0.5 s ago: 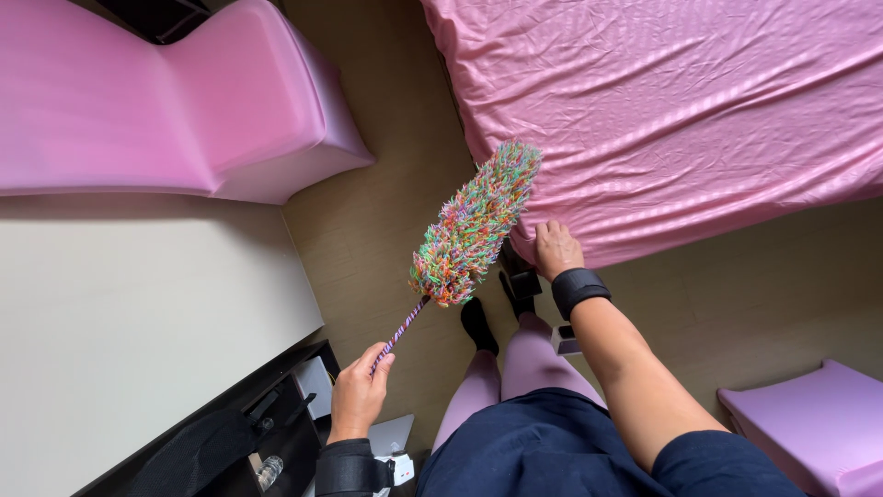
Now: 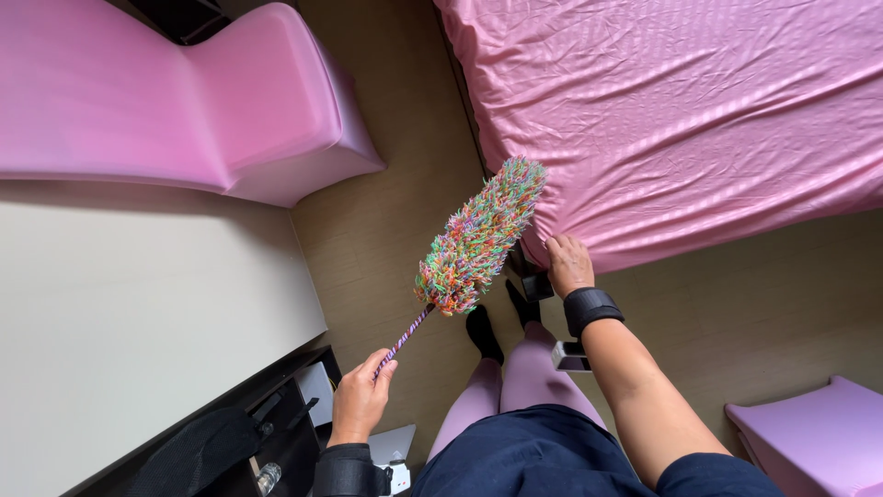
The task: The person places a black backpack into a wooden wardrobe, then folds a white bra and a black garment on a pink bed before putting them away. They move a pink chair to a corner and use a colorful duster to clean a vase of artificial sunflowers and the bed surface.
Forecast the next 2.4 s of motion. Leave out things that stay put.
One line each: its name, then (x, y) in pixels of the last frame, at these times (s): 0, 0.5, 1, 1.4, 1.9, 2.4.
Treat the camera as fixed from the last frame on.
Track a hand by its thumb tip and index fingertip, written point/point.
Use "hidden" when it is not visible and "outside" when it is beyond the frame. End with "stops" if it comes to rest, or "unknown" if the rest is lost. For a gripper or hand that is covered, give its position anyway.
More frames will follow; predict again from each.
multicolored fluffy duster: (470, 248) (472, 261) (495, 247) (571, 271) (716, 263) (854, 231)
pink bed sheet: (669, 113) (652, 123) (695, 96) (710, 67) stops
left hand: (394, 362)/(386, 351) (389, 369)/(383, 359) (397, 350)/(395, 339) (447, 342)/(445, 330) (588, 343)/(576, 329) (711, 294)/(692, 279)
right hand: (555, 254)/(551, 249) (547, 278)/(548, 270) (556, 293)/(564, 288) (634, 321)/(637, 317) (795, 328)/(793, 320) outside

